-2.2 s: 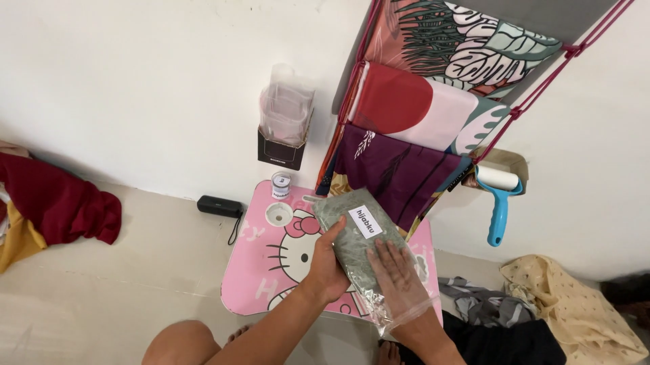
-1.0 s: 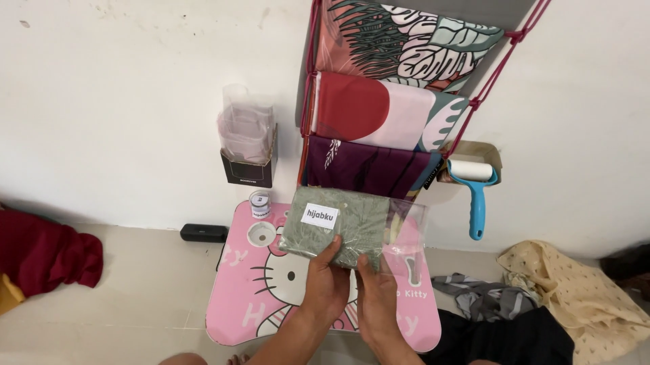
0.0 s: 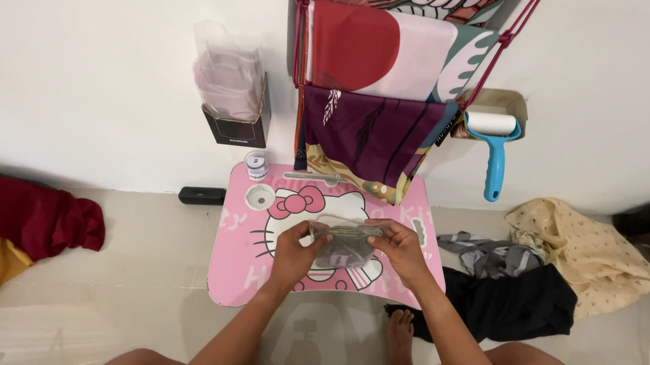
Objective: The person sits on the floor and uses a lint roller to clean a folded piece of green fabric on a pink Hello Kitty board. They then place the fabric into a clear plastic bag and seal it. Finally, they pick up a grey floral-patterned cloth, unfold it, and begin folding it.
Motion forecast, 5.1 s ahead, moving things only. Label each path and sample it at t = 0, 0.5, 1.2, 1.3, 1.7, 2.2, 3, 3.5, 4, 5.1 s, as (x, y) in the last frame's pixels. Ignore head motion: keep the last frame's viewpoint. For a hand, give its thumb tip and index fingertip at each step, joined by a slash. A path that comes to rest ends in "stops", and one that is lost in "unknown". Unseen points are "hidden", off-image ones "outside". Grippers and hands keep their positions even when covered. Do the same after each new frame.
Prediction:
folded green fabric in clear plastic bag: (343, 245) (344, 242) (343, 218) (340, 233) (334, 255) (334, 256) (334, 255) (335, 244) (334, 243) (333, 278)
left hand: (330, 237)/(328, 228) (328, 239)/(325, 227) (323, 237)/(326, 230) (319, 258)/(324, 254) (311, 295)/(312, 297) (308, 298)/(307, 296) (306, 293)/(298, 286) (301, 273)/(310, 271) (308, 268)/(309, 256) (313, 241)/(310, 253)
right hand: (367, 239)/(367, 224) (367, 240)/(370, 229) (369, 242)/(371, 234) (365, 260)/(364, 253) (363, 299)/(357, 298) (364, 300)/(359, 301) (366, 290)/(373, 283) (371, 275)/(362, 274) (359, 280)/(361, 264) (357, 244)/(360, 239)

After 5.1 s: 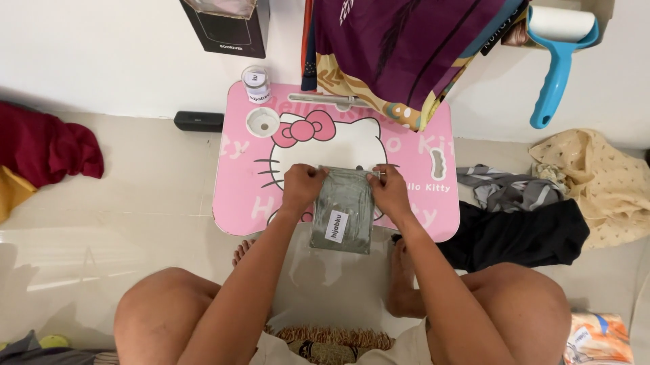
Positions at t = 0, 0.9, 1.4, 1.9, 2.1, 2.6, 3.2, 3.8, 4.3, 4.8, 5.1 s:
folded green fabric in clear plastic bag: (342, 211) (336, 193) (329, 184) stops
left hand: (321, 173)/(318, 186) (348, 159)/(341, 149) (325, 185)/(320, 160) (325, 186)/(321, 162) (325, 186)/(322, 163) (325, 187)/(322, 163) (325, 187)/(322, 164) (325, 187)/(322, 164) (325, 187)/(321, 164) (340, 193)/(327, 165) (342, 194)/(326, 166)
right hand: (369, 177)/(372, 172) (368, 203)/(370, 187) (330, 185)/(338, 161) (327, 186)/(337, 162) (328, 187)/(337, 163) (328, 187)/(337, 164) (328, 188)/(337, 164) (328, 188)/(337, 165) (328, 189)/(336, 164) (327, 195)/(329, 167) (326, 196)/(329, 169)

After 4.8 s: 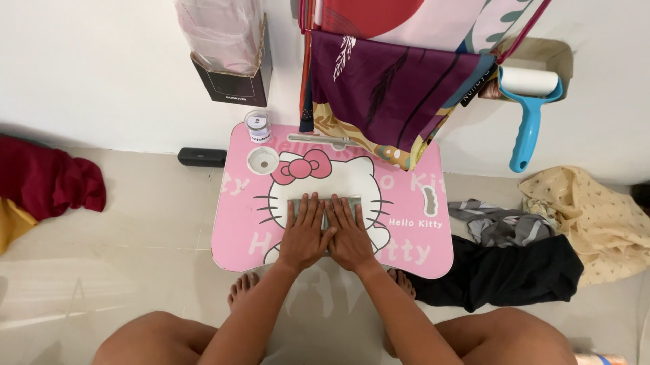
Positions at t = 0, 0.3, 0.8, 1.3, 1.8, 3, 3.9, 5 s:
folded green fabric in clear plastic bag: (325, 221) (324, 222) (323, 223) (325, 221) (332, 222) (444, 219) outside outside
black cloth: (511, 272) (511, 272) (511, 272) (511, 272) (511, 272) (511, 272) (511, 272) (489, 273)
left hand: (336, 229)/(323, 202) (338, 230)/(323, 203) (337, 230)/(322, 203) (338, 231)/(323, 201) (336, 229)/(321, 200) (462, 189)/(451, 181) outside outside
right hand: (323, 231)/(326, 203) (322, 232)/(325, 205) (322, 231)/(324, 205) (321, 231)/(325, 204) (345, 218)/(366, 204) (502, 242)/(529, 208) outside (495, 281)/(491, 286)

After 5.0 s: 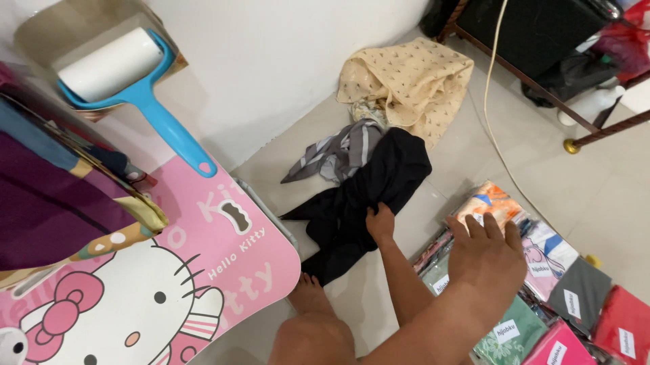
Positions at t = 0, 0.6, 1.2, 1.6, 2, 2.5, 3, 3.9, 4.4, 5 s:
grey striped floral cloth: (340, 152) (340, 152) (361, 156) (324, 199) (389, 193) (535, 272) outside outside outside outside
black cloth: (368, 198) (306, 187) (291, 161) stops
left hand: (499, 278)/(510, 222) (512, 251)/(519, 215) (512, 256)/(528, 210) (511, 260)/(529, 211) (501, 206)/(475, 147) (604, 319)/(551, 196) outside outside outside outside
right hand: (371, 207)/(372, 213) (337, 163)/(343, 174) (356, 186)/(362, 185) (308, 215)/(324, 213) (414, 189)/(416, 168) outside/(626, 205) unknown

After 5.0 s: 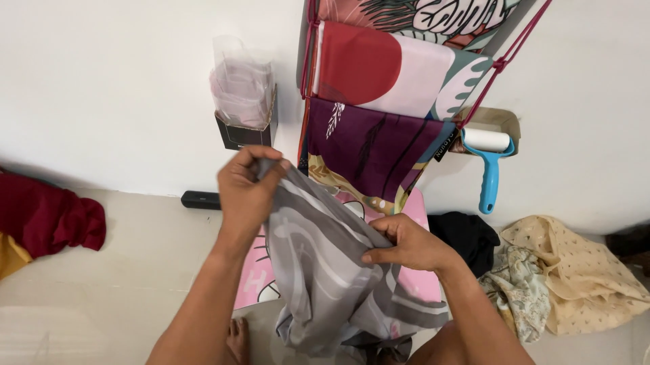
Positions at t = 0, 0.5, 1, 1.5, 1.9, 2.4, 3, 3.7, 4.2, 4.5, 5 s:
grey striped floral cloth: (330, 264) (321, 261) (346, 298) (330, 272) (334, 287) (329, 280) (325, 262) (330, 269) (335, 295) (335, 286) (326, 283)
left hand: (287, 166)/(280, 156) (169, 146)/(158, 144) (360, 253)/(361, 240) (268, 171)/(268, 169) (341, 229)/(344, 189) (316, 195)/(321, 189) (255, 158)/(255, 155) (299, 185)/(300, 160) (361, 234)/(369, 191) (335, 233)/(337, 223) (325, 190)/(321, 191)
right hand: (364, 258)/(361, 248) (392, 239)/(398, 236) (363, 255)/(364, 248) (380, 238)/(380, 239) (377, 234)/(378, 229) (385, 239)/(386, 239) (390, 264)/(392, 256) (419, 203)/(416, 189) (359, 234)/(365, 233) (380, 224)/(387, 222) (385, 231)/(372, 203)

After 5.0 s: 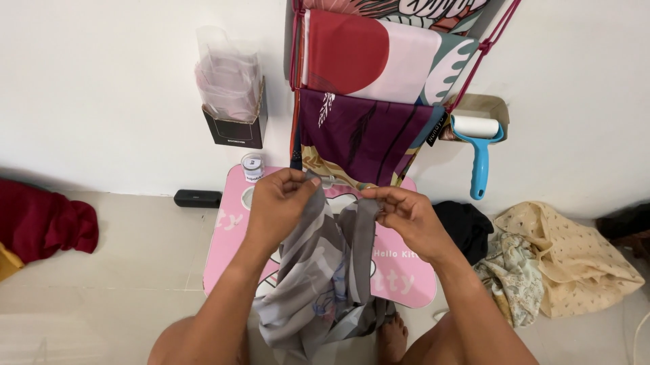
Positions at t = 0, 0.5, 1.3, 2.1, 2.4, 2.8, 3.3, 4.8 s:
grey striped floral cloth: (320, 274) (333, 287) (344, 289) (344, 285) (339, 287) stops
left hand: (316, 181)/(311, 182) (361, 211)/(361, 205) (367, 210)/(365, 207) (359, 215)/(359, 198) (371, 220)/(373, 204) (368, 219)/(366, 215) (370, 216)/(373, 206) (368, 224)/(369, 216)
right hand: (377, 220)/(364, 192) (373, 204)/(368, 199) (370, 203)/(373, 196) (372, 201)/(369, 199) (376, 209)/(375, 206) (376, 226)/(377, 214) (377, 220)/(381, 211) (373, 220)/(372, 215)

